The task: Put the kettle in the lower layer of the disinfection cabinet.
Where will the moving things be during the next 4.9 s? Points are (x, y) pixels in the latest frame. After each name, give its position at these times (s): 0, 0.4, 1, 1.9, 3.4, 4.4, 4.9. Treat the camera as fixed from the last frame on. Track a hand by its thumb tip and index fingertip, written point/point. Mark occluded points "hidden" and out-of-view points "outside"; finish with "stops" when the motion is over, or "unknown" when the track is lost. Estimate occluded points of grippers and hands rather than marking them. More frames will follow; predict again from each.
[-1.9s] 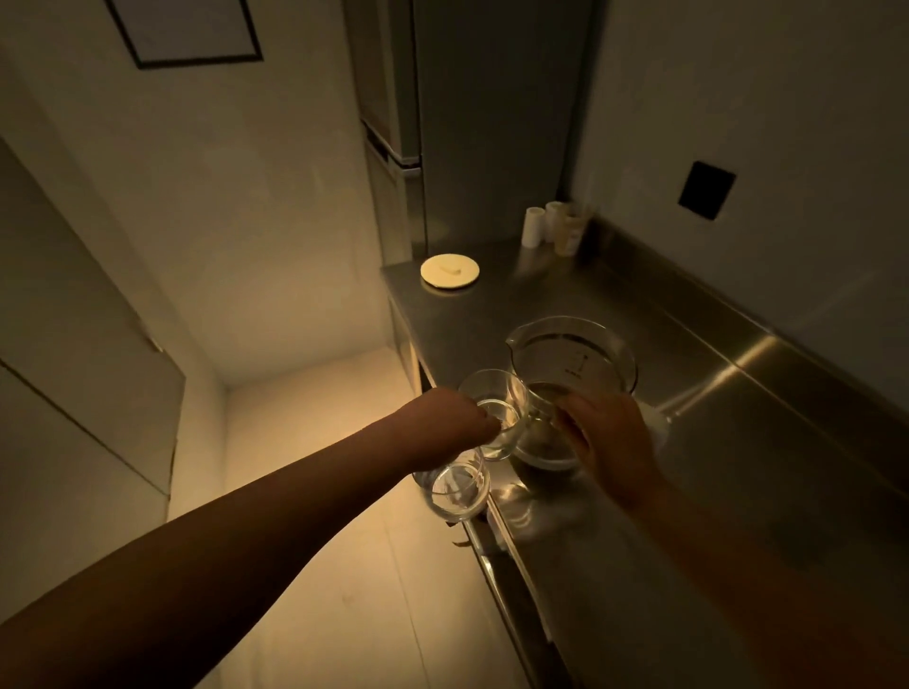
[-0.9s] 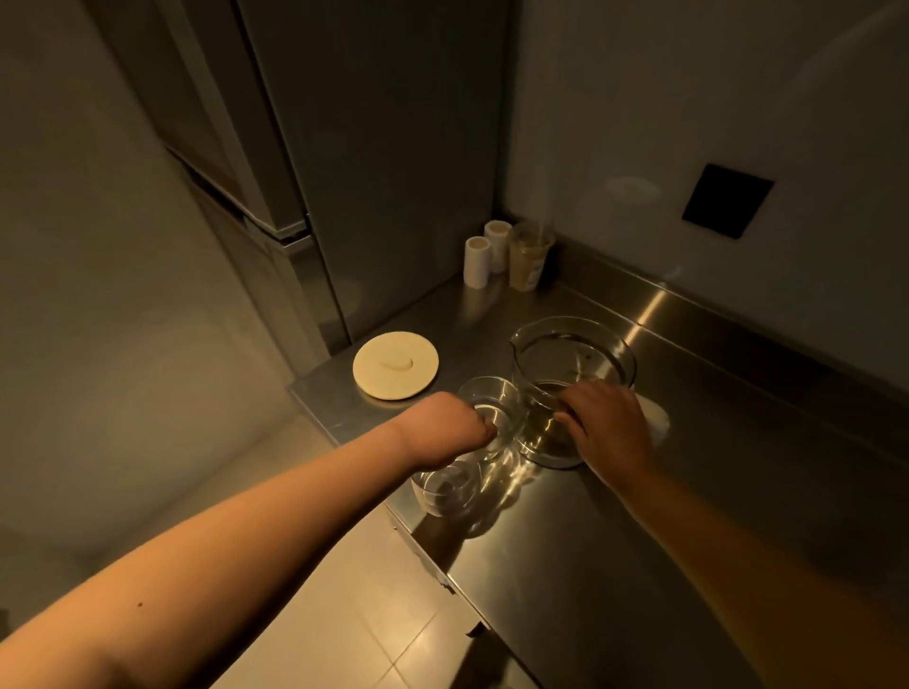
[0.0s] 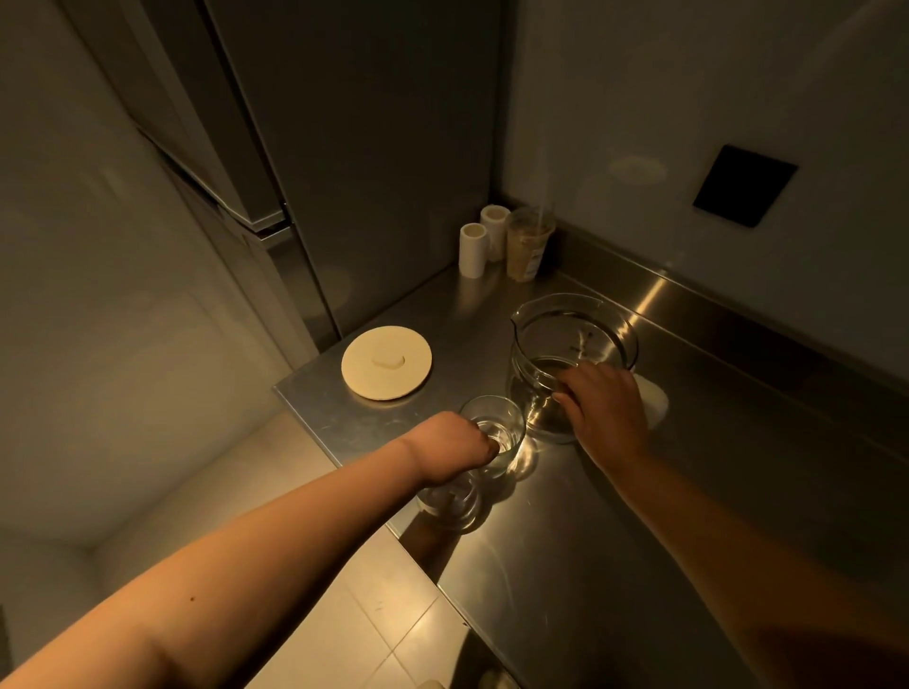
left hand: (468, 446)/(484, 436) (473, 452)/(486, 441) (480, 452)/(499, 439) (394, 419)/(410, 379) (183, 207)/(206, 183) (182, 203)/(199, 173) (172, 206)/(185, 178)
right hand: (560, 398)/(559, 388) (560, 396)/(559, 387) (558, 396)/(557, 386) (414, 383)/(410, 352) (192, 216)/(197, 188) (188, 202)/(201, 183) (182, 205)/(187, 195)

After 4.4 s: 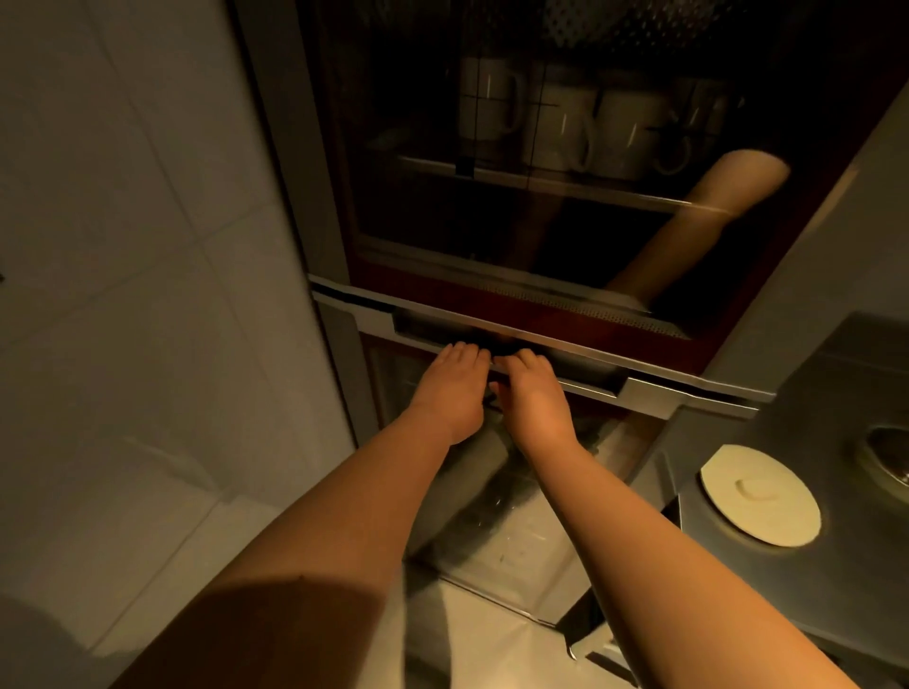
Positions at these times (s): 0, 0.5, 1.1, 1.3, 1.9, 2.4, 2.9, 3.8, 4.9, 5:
lower glass door of disinfection cabinet: (504, 476) (507, 483) (488, 554) (482, 572) (460, 595) (505, 664) outside outside hidden hidden
left hand: (480, 384)/(489, 338) (478, 392)/(489, 350) (464, 486)/(484, 423) (480, 471)/(494, 401) (497, 510)/(541, 465) (562, 607)/(610, 549) (630, 647)/(692, 618) (776, 549)/(827, 526) outside outside
right hand: (495, 379)/(497, 350) (499, 387)/(494, 371) (503, 469)/(501, 426) (498, 458)/(510, 402) (529, 477)/(529, 448) (583, 550)/(572, 519) (677, 619)/(650, 581) (743, 559)/(792, 509) outside outside

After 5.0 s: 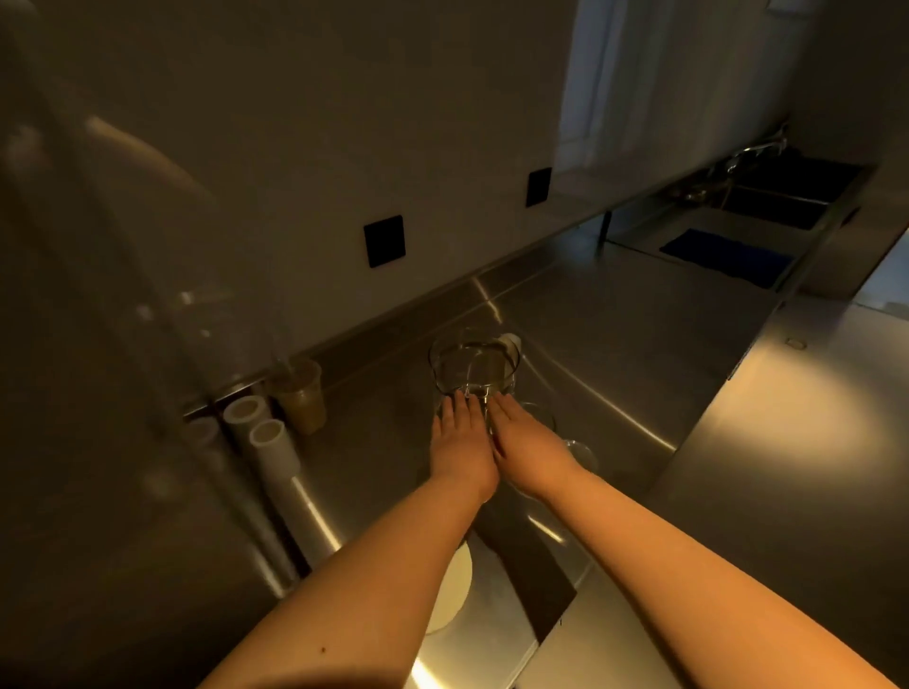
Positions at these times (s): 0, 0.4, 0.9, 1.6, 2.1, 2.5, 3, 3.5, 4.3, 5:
glass kettle with cream handle: (476, 372) (476, 372) (476, 384) (478, 383) (480, 383) (451, 397) (419, 419) (420, 422) (445, 371) (606, 373)
round cream kettle lid: (446, 585) (446, 585) (446, 585) (417, 565) (416, 559) (414, 533) (416, 538) (423, 541) (430, 529) (536, 664)
left hand: (483, 440)/(468, 385) (471, 431)/(454, 376) (448, 493)/(424, 436) (431, 585)/(421, 525) (428, 573)/(423, 521) (430, 542)/(423, 501) (430, 539)/(425, 505) (438, 555)/(432, 507) (442, 547)/(450, 480) (512, 638)/(587, 574)
right hand: (483, 432)/(486, 387) (471, 420)/(468, 379) (468, 398)/(464, 389) (473, 397)/(463, 381) (473, 401)/(463, 384) (460, 416)/(444, 399) (428, 444)/(421, 429) (430, 444)/(430, 441) (461, 416)/(454, 412) (717, 522)/(699, 506)

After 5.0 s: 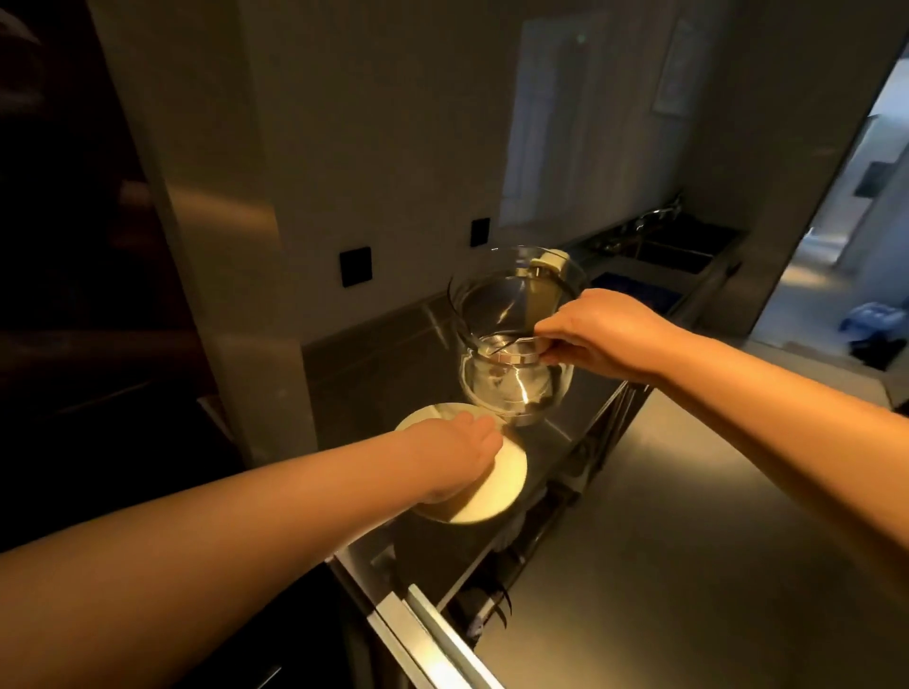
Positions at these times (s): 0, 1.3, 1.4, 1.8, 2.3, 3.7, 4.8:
glass kettle with cream handle: (514, 335) outside outside outside outside outside outside
round cream kettle lid: (462, 463) hidden hidden hidden hidden outside outside
left hand: (451, 472)/(495, 434) outside outside outside outside outside outside
right hand: (542, 360)/(539, 360) outside outside outside outside outside outside

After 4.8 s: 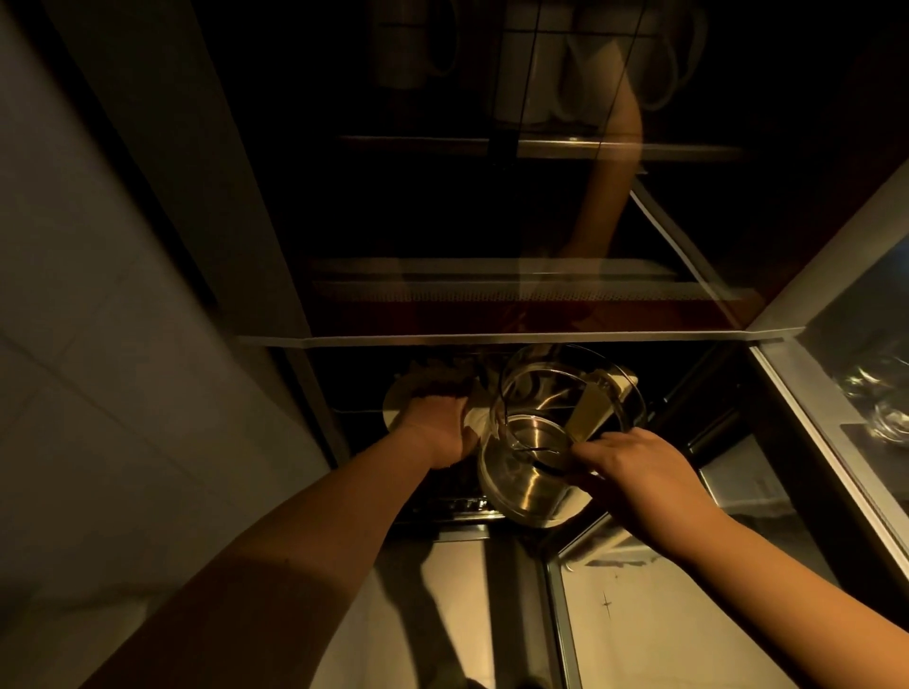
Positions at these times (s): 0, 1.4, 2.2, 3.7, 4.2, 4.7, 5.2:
glass kettle with cream handle: (548, 438) (560, 445) (559, 453) (580, 462) (594, 483) (600, 522) (581, 552)
round cream kettle lid: (438, 409) (438, 391) stops
left hand: (474, 427)/(468, 402) (442, 480)/(467, 417) (440, 477)/(449, 417) (562, 501)/(572, 452) (595, 524)/(600, 492) (612, 508)/(602, 482) (632, 536)/(593, 481)
right hand: (562, 477)/(556, 467) (571, 473)/(560, 458) (566, 484)/(555, 468) (572, 497)/(562, 480) (603, 523)/(599, 507) (628, 529)/(636, 507) (616, 516)/(611, 493)

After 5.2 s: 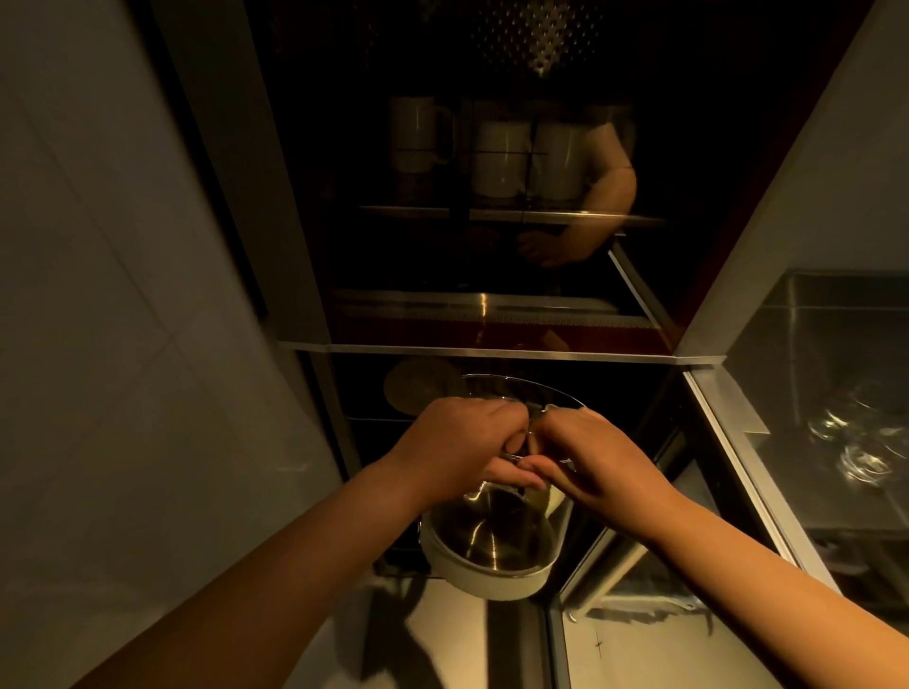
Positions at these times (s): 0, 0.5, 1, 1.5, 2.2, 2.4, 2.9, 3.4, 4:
glass kettle with cream handle: (500, 490) (499, 470) (495, 452) (493, 443) (494, 432) (508, 437) (521, 445) (547, 460) (536, 477)
left hand: (540, 483)/(512, 440) (542, 457)/(498, 425) (529, 415)/(485, 380) (528, 369)/(477, 338) (504, 330)/(460, 318) (518, 338)/(487, 334) (537, 357)/(534, 299) (580, 484)/(583, 387) (563, 515)/(557, 420)
right hand: (520, 459)/(528, 453) (577, 485)/(570, 438) (600, 489)/(574, 463) (603, 470)/(584, 468) (603, 479)/(575, 473) (608, 477)/(595, 472) (631, 495)/(626, 486) (637, 508)/(623, 499) (594, 529)/(572, 493)

